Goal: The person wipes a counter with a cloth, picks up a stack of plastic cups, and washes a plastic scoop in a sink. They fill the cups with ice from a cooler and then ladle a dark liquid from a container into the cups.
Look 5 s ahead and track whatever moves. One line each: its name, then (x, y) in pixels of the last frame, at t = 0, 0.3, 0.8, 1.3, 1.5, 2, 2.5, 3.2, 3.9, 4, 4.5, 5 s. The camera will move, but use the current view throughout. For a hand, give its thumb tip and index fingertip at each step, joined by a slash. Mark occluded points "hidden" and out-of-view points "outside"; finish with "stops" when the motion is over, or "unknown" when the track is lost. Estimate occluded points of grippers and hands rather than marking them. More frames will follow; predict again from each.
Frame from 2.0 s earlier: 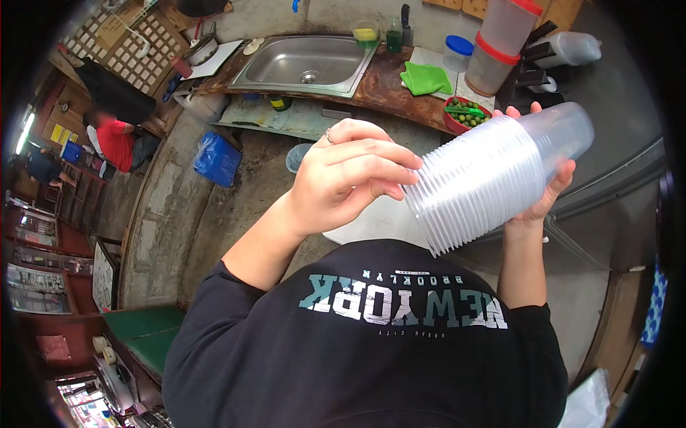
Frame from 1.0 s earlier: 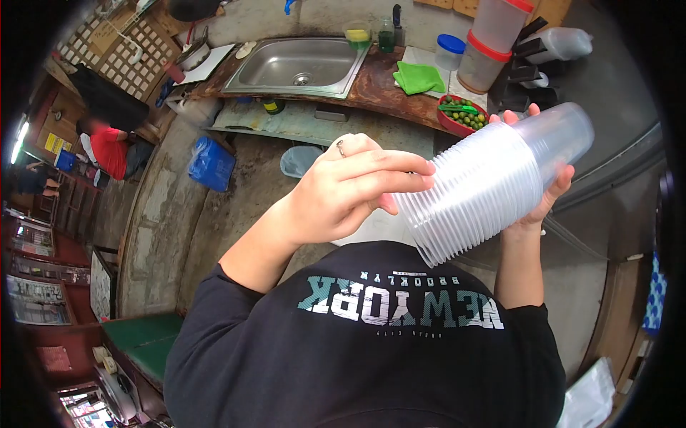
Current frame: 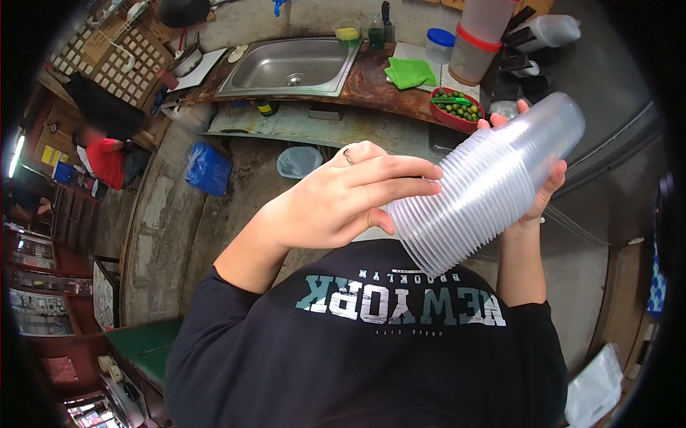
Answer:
stack of clear plastic cups: (486, 184) (485, 183) (482, 178) (465, 159) (461, 159) (458, 163) (459, 172) (453, 171) (453, 174) (453, 174) (430, 179) (411, 195)
left hand: (402, 236)/(428, 185) (402, 244)/(430, 187) (401, 240)/(433, 178) (408, 218)/(429, 158) (402, 217)/(425, 164) (385, 217)/(429, 166) (382, 226)/(431, 176) (396, 221)/(430, 155) (401, 218)/(436, 160) (402, 219)/(436, 162) (404, 197)/(401, 151) (410, 204)/(407, 177)

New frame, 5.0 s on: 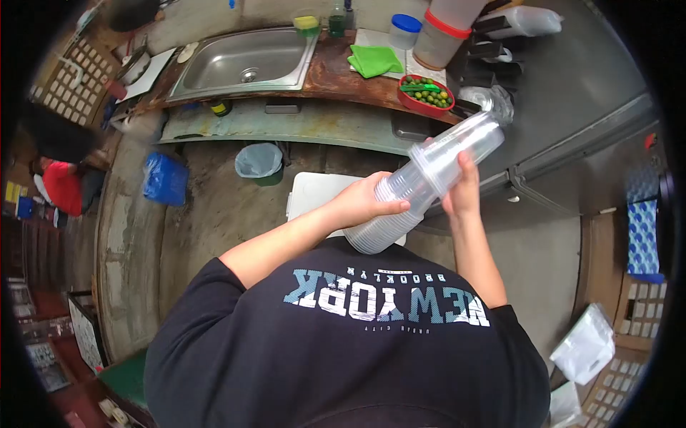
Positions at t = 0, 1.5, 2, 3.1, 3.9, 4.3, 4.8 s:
stack of clear plastic cups: (405, 198) (417, 203) (390, 185) (247, 200) (286, 172) (308, 177) (409, 114)
clear plastic cup: (459, 148) hidden (539, 179) (336, 71) (339, 65) stops
clear plastic cup: hidden hidden hidden hidden hidden (306, 75) (519, 167)
left hand: (405, 208)/(394, 177) (398, 221)/(401, 183) (379, 194)/(380, 172) (231, 215)/(238, 199) (261, 183)/(280, 169) (279, 189)/(298, 171) (416, 132)/(403, 96)
right hand: (454, 155)/(440, 138) (414, 216)/(424, 181) (515, 199)/(529, 152) (335, 67)/(321, 62) (264, 118)/(262, 91) (334, 51)/(324, 54) (549, 174)/(528, 156)

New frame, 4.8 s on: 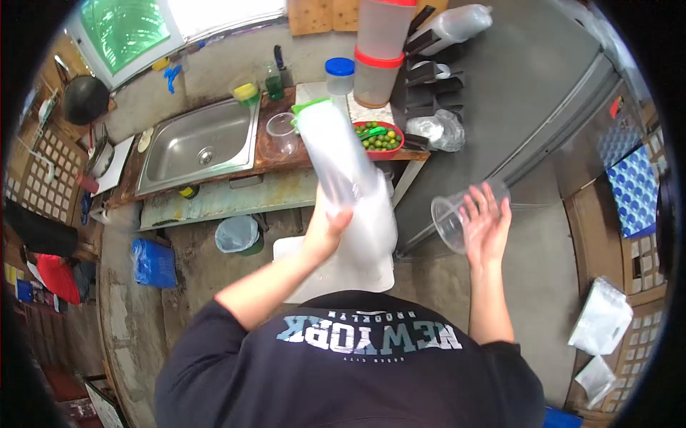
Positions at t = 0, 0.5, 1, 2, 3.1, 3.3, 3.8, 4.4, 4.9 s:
stack of clear plastic cups: (348, 184) (446, 69) (439, 98) stops
clear plastic cup: (282, 134) (282, 134) (282, 134) (261, 135) (282, 139) stops
clear plastic cup: (467, 215) (516, 252) (470, 212) (296, 127) (305, 136) stops
white plastic scoop: hidden hidden hidden hidden (40, 116) (40, 116) (41, 109) (101, 139) (172, 120)
left hand: (350, 215)/(336, 170) (471, 93)/(438, 62) (444, 134)/(437, 107) (258, 151)/(243, 136) (49, 125)/(57, 121) (46, 107)/(55, 104) (43, 103)/(46, 102) (112, 164)/(117, 162) (163, 76)/(167, 67)
right hand: (508, 200)/(482, 184) (548, 243)/(531, 226) (497, 204)/(480, 195) (281, 145)/(303, 129) (152, 163)/(152, 163) (133, 161)/(133, 161) (147, 154)/(148, 157) (111, 158)/(117, 164) (193, 130)/(199, 123)

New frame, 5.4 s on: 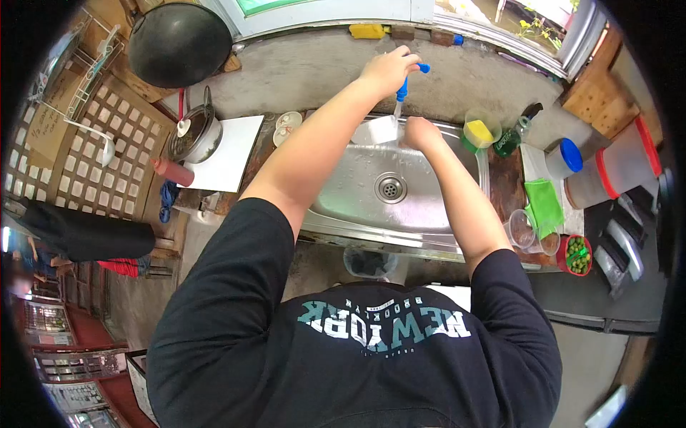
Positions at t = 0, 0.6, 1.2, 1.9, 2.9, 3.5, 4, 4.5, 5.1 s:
white plastic scoop: (378, 131) (394, 138) (392, 139) (390, 141) (394, 138) (399, 137) (387, 143) (380, 134) (413, 180)
left hand: (416, 69)/(418, 62) (398, 130)/(402, 120) (396, 134)/(402, 125) (397, 133)/(402, 124) (399, 127)/(404, 122) (401, 122)/(399, 125) (358, 130)/(358, 133) (391, 68)/(387, 60) (408, 98)/(414, 70)
right hand: (406, 142)/(410, 132) (409, 148)/(417, 136) (411, 145)/(415, 138) (409, 144)/(413, 137) (411, 143)/(416, 139) (417, 156)/(427, 144) (415, 143)/(427, 151) (397, 130)/(406, 143) (431, 183)/(434, 181)

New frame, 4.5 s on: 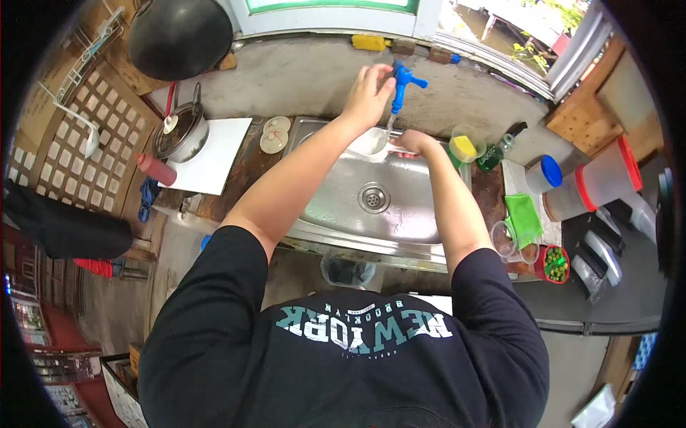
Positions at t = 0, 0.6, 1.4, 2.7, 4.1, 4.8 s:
clear plastic cup: (501, 241) (501, 241) (501, 241) (501, 241) (494, 238) (357, 372)
white plastic scoop: (372, 144) (401, 187) (401, 188) (439, 420) (478, 394) (450, 336)
white cooler lid: (431, 305) (431, 305) (431, 305) (441, 323) (457, 272) (457, 272)
left hand: (392, 81)/(389, 72) (406, 111)/(414, 85) (352, 181)/(350, 176) (398, 342)/(398, 345) (504, 258)/(496, 230) (369, 376)/(349, 369)
right hand: (387, 141)/(395, 154) (419, 194)/(421, 192) (394, 231)/(402, 224) outside (468, 408)/(470, 409) (458, 345)/(462, 343)

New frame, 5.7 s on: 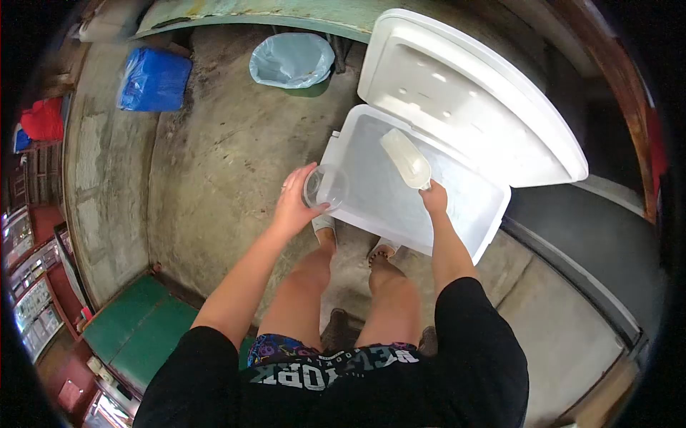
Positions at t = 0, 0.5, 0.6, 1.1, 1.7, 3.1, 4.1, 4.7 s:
clear plastic cup: (325, 188) (401, 183) (415, 189) (417, 168) (615, 142) hidden hidden hidden
clear plastic cup: hidden hidden hidden hidden hidden (254, 72) (372, 181) (418, 185)
white plastic scoop: (408, 160) (463, 217) (474, 224) (526, 251) (555, 262) (431, 175) (451, 175) (499, 239)
left hand: (325, 205)/(315, 167) (397, 201)/(409, 166) (415, 209)/(428, 173) (431, 200)/(426, 152) unknown
right hand: (420, 190)/(424, 182) (502, 250)/(505, 238) (514, 260)/(517, 253) (539, 298)/(545, 286) (519, 298)/(520, 305) (449, 194)/(449, 195) (482, 213)/(490, 199) (527, 273)/(533, 265)

